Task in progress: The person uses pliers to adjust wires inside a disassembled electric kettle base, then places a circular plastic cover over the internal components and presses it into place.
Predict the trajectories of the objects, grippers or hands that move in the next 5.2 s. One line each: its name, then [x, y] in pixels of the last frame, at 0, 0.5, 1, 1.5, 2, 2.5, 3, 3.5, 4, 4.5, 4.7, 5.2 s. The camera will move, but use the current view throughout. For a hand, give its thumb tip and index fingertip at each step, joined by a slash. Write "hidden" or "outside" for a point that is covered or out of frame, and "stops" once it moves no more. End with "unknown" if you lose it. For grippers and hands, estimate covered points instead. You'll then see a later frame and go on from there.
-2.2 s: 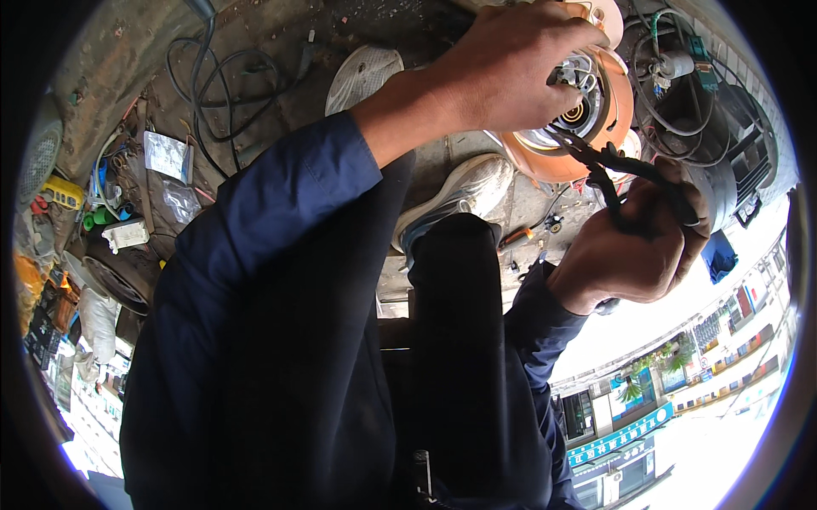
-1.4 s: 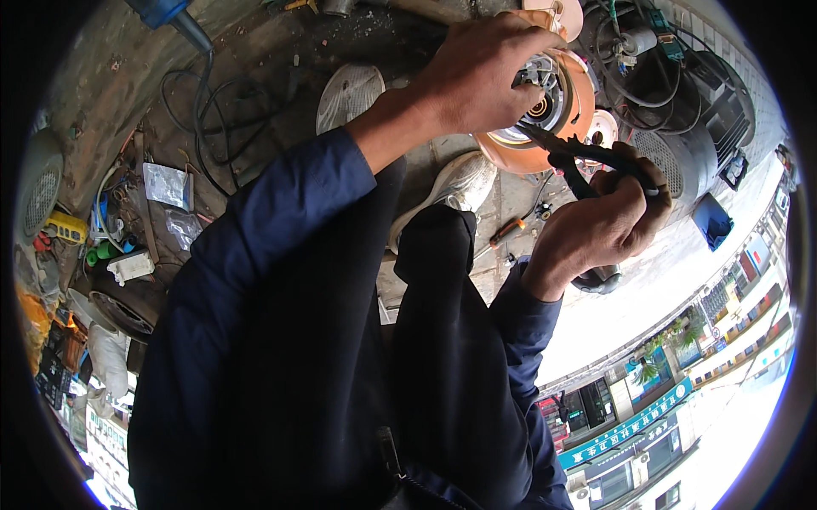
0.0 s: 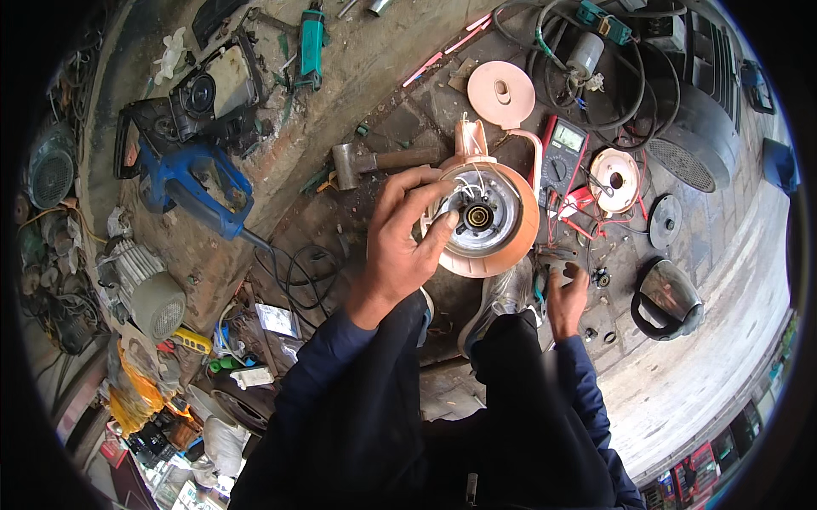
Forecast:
green-handled needle-nose pliers: [541, 280] [546, 280] [553, 279] [564, 278] [547, 277] [539, 277] [564, 329] [563, 325] [562, 319] [525, 258] [526, 251] [520, 245]
left hand: [451, 214]/[450, 184] [445, 201]/[439, 195] [449, 204]/[446, 200] [432, 203]/[441, 189] [441, 196]/[460, 185] [447, 197]/[463, 187] [441, 202]/[455, 189] [456, 210]/[457, 193] [461, 210]/[462, 194] [464, 205]/[464, 192] [465, 204]/[466, 191] [465, 201]/[467, 184]
right hand: [556, 268]/[569, 264] [487, 227]/[490, 221] [463, 207]/[456, 222] [456, 207]/[452, 218] [562, 248]/[550, 250] [529, 292]/[554, 269] [572, 330]/[585, 325] [525, 350]/[535, 359] [546, 338]/[542, 323] [540, 275]/[542, 262] [552, 270]/[549, 253] [548, 263]/[544, 246]

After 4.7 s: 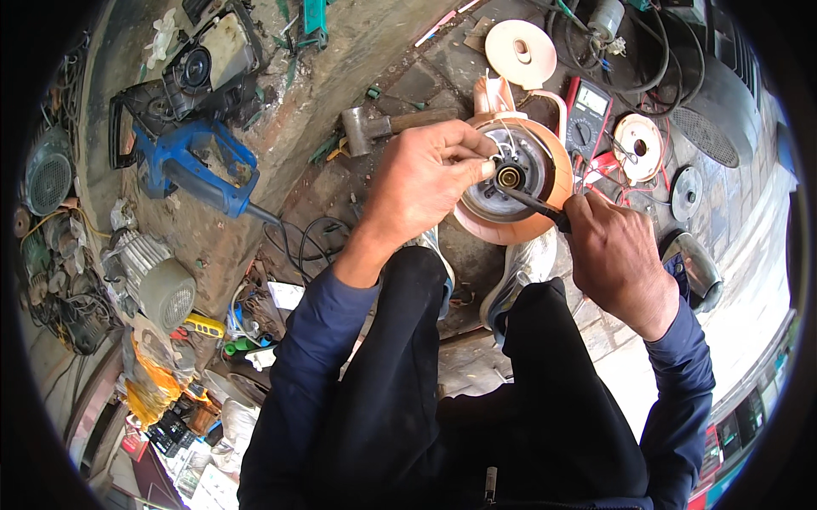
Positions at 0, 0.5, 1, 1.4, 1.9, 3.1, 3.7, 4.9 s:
green-handled needle-nose pliers: [557, 217] [550, 210] [550, 206] [550, 204] [558, 214] [564, 272] hidden hidden
left hand: [494, 166]/[494, 151] [493, 162]/[494, 144] [491, 163]/[491, 144] [494, 163]/[494, 140] [487, 163]/[487, 144] [459, 174]/[477, 163] [471, 167]/[480, 158] [494, 160]/[483, 155]
right hand: [584, 238]/[581, 220] [581, 231]/[578, 212] [574, 220]/[575, 207] [562, 214]/[574, 205] [586, 226]/[581, 207] [569, 234]/[572, 223] [555, 200]/[566, 181] [557, 197]/[564, 180]

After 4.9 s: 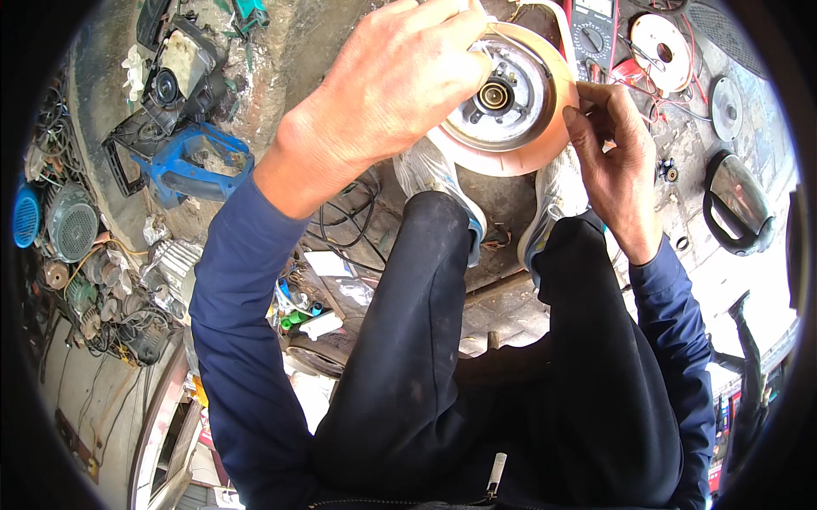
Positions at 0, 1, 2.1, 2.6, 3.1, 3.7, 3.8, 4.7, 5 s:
pink electric kettle body: [502, 98] [502, 98] [502, 98] [502, 98] [502, 98] [488, 99] [483, 100] [475, 87] [479, 82]
left hand: [469, 79]/[454, 76] [465, 78]/[459, 72] [466, 76]/[466, 65] [462, 72]/[459, 68] [425, 81]/[434, 60] [443, 94]/[437, 71] [449, 94]/[440, 70] [485, 125]/[464, 87] [474, 129]/[454, 89]
right hand: [571, 112]/[575, 92] [565, 110]/[570, 89] [564, 109]/[569, 90] [561, 112]/[571, 97] [562, 115]/[568, 95] [492, 94]/[498, 85] [477, 82]/[483, 73] [472, 105]/[475, 84] [453, 96]/[467, 73]

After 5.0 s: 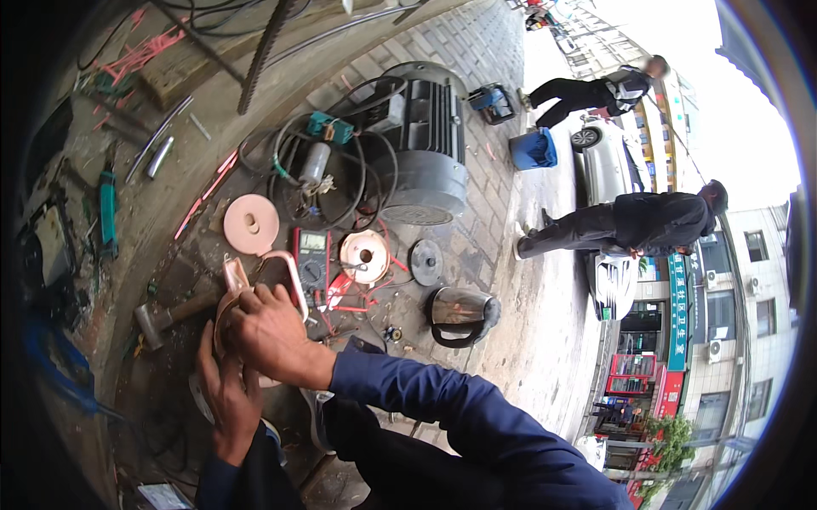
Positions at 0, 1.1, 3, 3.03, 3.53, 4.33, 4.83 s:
left hand: [252, 358]/[235, 333] [246, 356]/[229, 324] [263, 363]/[240, 330] [260, 363]/[238, 332] [240, 357]/[232, 337] [236, 365]/[226, 364] [234, 352]/[228, 347]
right hand: [235, 337]/[240, 320] [230, 326]/[236, 313] [253, 318]/[251, 308] [260, 317]/[257, 308] [412, 364]/[412, 365] [362, 389]/[364, 386] [351, 393]/[336, 397]

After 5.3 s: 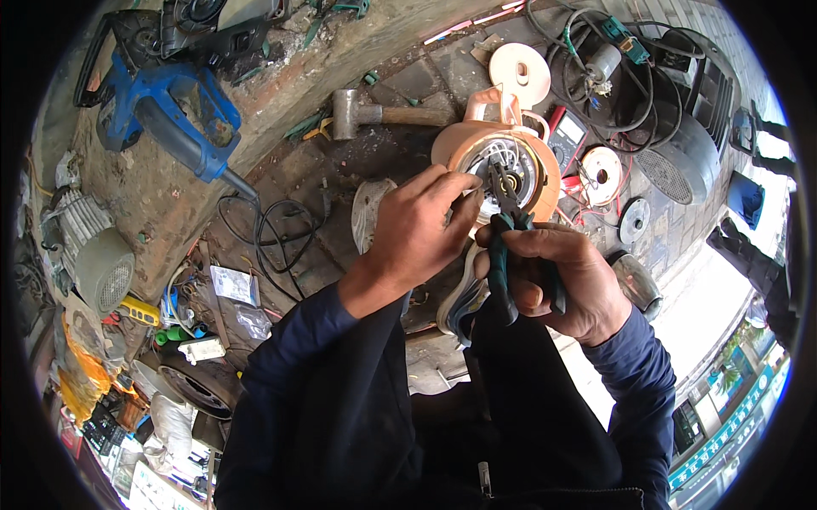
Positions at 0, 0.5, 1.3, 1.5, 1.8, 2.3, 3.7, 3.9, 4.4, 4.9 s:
green-handled needle-nose pliers: [512, 218] [504, 208] [526, 202] [528, 202] [528, 205] [526, 208] [530, 210] [521, 247] [510, 248] [529, 212]
pink electric kettle body: [499, 176] [499, 176] [499, 175] [503, 176] [503, 176] [505, 174] [514, 177] [513, 180] [506, 182] [517, 182]
left hand: [473, 197]/[473, 180] [468, 205]/[474, 179] [463, 176]/[466, 163] [466, 184]/[461, 144] [472, 209]/[478, 179] [494, 225]/[482, 194] [483, 163]/[489, 119] [478, 178]/[500, 123] [475, 181]/[505, 129] [487, 170]/[509, 124]
right hand: [515, 232]/[484, 237] [507, 213]/[481, 226] [535, 208]/[510, 220] [539, 209]/[515, 220] [539, 211]/[515, 223] [538, 212]/[515, 226] [542, 217]/[519, 230] [526, 232]/[506, 242] [513, 230]/[495, 243] [543, 223]/[516, 233]

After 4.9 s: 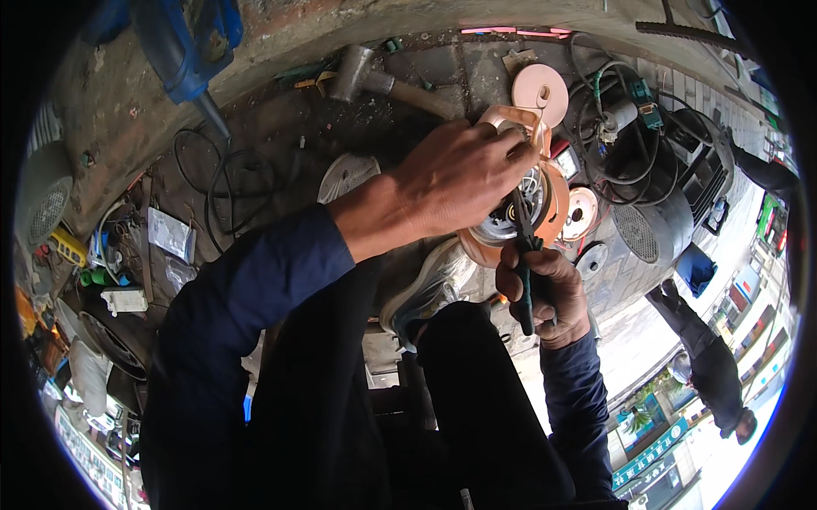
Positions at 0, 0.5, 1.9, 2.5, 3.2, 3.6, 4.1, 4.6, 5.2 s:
green-handled needle-nose pliers: [525, 237] [523, 243] [510, 242] [510, 247] [518, 241] [515, 247] [549, 305] [461, 284] [518, 304]
left hand: [490, 182]/[533, 145] [492, 176]/[540, 143] [502, 173]/[536, 145] [505, 175]/[531, 150] [489, 185]/[529, 151] [489, 185]/[530, 153] [485, 194]/[534, 149] [524, 193]/[548, 186] [520, 203]/[532, 195]
right hand: [535, 251]/[507, 254] [536, 254]/[510, 256] [527, 248]/[501, 247] [522, 255]/[489, 254] [524, 252]/[493, 256] [511, 252]/[477, 271] [529, 311]/[519, 306] [449, 290]/[462, 289] [550, 233]/[555, 230]

